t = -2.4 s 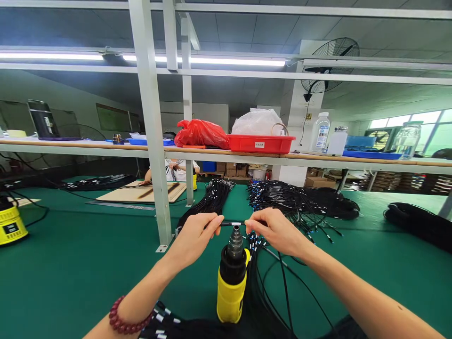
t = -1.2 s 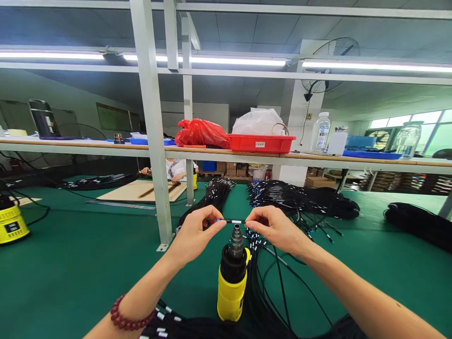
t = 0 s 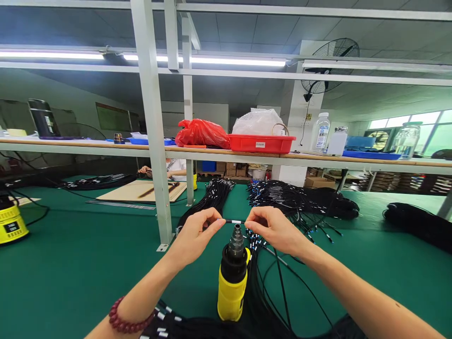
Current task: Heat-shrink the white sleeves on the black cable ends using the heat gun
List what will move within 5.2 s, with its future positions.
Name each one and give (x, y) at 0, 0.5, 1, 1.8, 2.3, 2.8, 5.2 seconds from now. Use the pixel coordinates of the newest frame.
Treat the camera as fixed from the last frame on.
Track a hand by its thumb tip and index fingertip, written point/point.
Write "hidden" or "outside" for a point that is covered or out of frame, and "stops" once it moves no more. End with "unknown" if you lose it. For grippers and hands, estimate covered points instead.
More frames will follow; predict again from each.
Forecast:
black cable with white sleeve: (236, 221) (239, 226) (238, 224) (200, 318) (200, 333) outside hidden
left hand: (227, 217)/(221, 231) (226, 218)/(220, 238) (228, 215)/(219, 239) (179, 306)/(178, 337) unknown
right hand: (246, 223)/(250, 233) (250, 225)/(253, 241) (248, 220)/(252, 236) (212, 307)/(221, 338) unknown

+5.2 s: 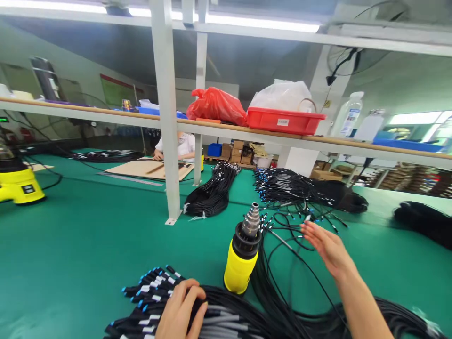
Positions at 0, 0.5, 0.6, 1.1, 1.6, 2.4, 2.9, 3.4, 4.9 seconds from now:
black cable with white sleeve: hidden hidden hidden hidden hidden hidden (184, 270) (257, 240) (260, 200)
right hand: (307, 222)/(305, 226) (260, 298)/(257, 278) (263, 303)/(259, 285) (285, 278)/(277, 271) (260, 300)/(258, 282) (282, 260)/(284, 261) (291, 245)/(286, 241) (295, 244)/(269, 215) (267, 199)/(278, 208)

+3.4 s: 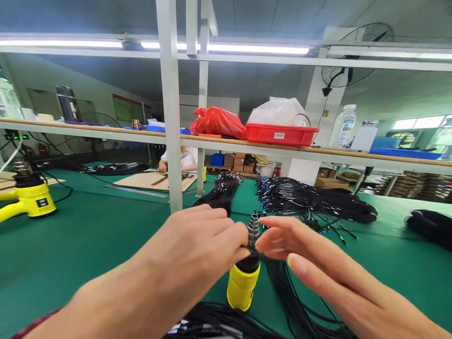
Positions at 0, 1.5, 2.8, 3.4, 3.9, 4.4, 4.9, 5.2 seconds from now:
black cable with white sleeve: (253, 251) (258, 212) (256, 211) stops
left hand: (249, 250)/(234, 257) (248, 205)/(238, 221) (247, 202)/(238, 221) (248, 208)/(243, 215) (249, 209)/(243, 216) (246, 203)/(237, 221) (246, 201)/(237, 224) (247, 207)/(240, 216)
right hand: (285, 255)/(264, 228) (266, 211)/(276, 220) (267, 210)/(268, 222) (267, 212)/(266, 220) (267, 213)/(266, 220) (267, 210)/(269, 226) (267, 212)/(268, 225) (266, 214)/(266, 223)

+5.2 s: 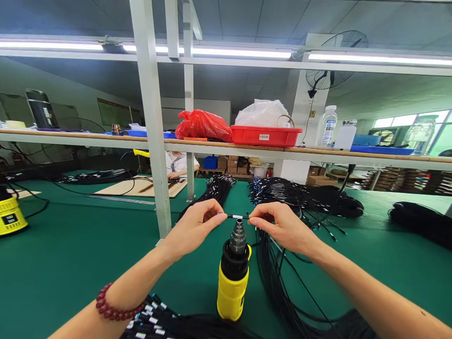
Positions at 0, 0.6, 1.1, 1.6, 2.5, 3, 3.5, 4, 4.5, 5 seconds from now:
black cable with white sleeve: (237, 217) (239, 216) (246, 205) hidden hidden hidden hidden hidden hidden hidden
black cable with white sleeve: hidden hidden hidden hidden (205, 277) (242, 222) (241, 221) (241, 218) stops
left hand: (229, 213)/(223, 223) (232, 213)/(226, 219) (225, 208)/(223, 212) (164, 315)/(174, 313) (192, 272)/(181, 283) (229, 215)/(228, 229) (230, 215)/(218, 233) (232, 213)/(221, 226) (230, 216)/(224, 221) (231, 212)/(220, 231)
right hand: (250, 219)/(251, 229) (251, 218)/(255, 227) (257, 206)/(255, 217) (283, 258)/(293, 266) (269, 247)/(258, 242) (253, 220)/(261, 229) (249, 220)/(259, 225) (248, 217)/(258, 222) (248, 216)/(252, 225) (248, 217)/(251, 227)

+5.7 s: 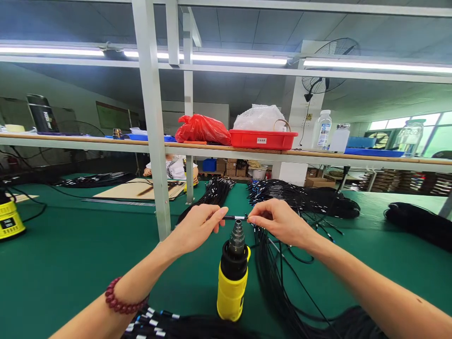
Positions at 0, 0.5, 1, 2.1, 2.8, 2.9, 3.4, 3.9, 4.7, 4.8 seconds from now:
black cable with white sleeve: hidden hidden hidden hidden hidden hidden hidden hidden (210, 286) (219, 274)
left hand: (230, 207)/(222, 229) (231, 214)/(224, 224) (230, 213)/(223, 226) (228, 208)/(218, 231) (229, 209)/(219, 235) (229, 211)/(222, 231) (187, 264)/(190, 264) (175, 321)/(181, 322) (198, 281)/(187, 297) (203, 267)/(194, 284)
right hand: (250, 218)/(249, 227) (251, 219)/(249, 226) (250, 220)/(251, 228) (249, 218)/(252, 234) (250, 216)/(255, 235) (249, 217)/(254, 233) (280, 225)/(286, 234) (276, 239)/(280, 246) (269, 228)/(270, 239) (260, 248)/(256, 254)

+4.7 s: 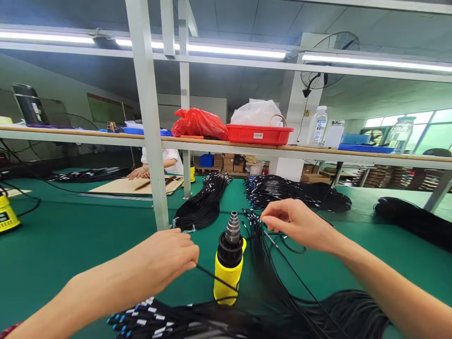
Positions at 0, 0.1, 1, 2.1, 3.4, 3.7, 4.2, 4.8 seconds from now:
black cable with white sleeve: (206, 271) (214, 260) (232, 217) (234, 210) stops
left hand: (195, 267)/(184, 281) (200, 254)/(191, 269) (222, 216)/(207, 232) (225, 208)/(220, 216) (222, 201)/(216, 221) (224, 205)/(218, 220) (224, 208)/(221, 212) (223, 202)/(218, 215)
right hand: (262, 219)/(263, 229) (253, 236)/(249, 242) (238, 214)/(255, 220) (239, 210)/(253, 214) (243, 211)/(247, 219) stops

